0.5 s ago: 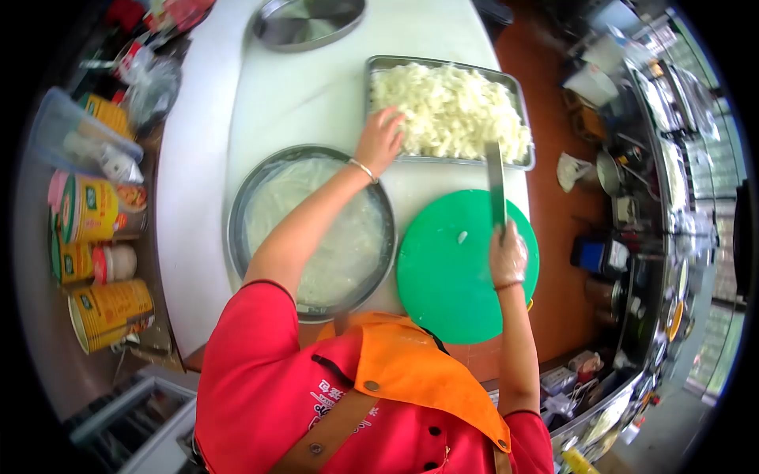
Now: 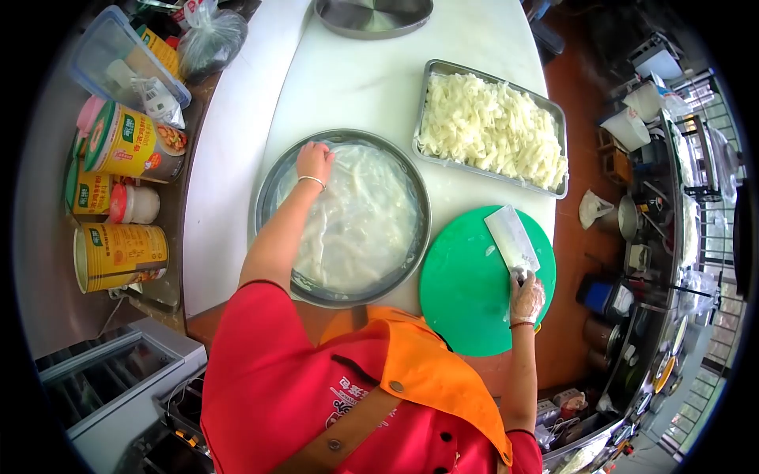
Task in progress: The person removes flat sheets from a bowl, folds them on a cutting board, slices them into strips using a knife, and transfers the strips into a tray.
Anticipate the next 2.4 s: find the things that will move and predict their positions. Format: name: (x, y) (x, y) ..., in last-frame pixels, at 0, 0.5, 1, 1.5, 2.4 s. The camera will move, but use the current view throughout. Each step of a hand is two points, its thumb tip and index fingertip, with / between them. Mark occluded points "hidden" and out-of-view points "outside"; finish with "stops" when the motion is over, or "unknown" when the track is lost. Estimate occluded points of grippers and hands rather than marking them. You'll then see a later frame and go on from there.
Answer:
translucent white flat noodle sheet: (350, 219) (346, 219) (335, 221) (348, 233) (353, 234)
left hand: (331, 155)/(326, 152) (333, 153)/(328, 151) (361, 223)/(361, 215) (314, 251)/(316, 245) (309, 250)/(304, 246)
right hand: (518, 278)/(527, 272) (497, 270)/(498, 259) (370, 196)/(370, 203) (401, 234)/(400, 235) (406, 215)/(408, 213)

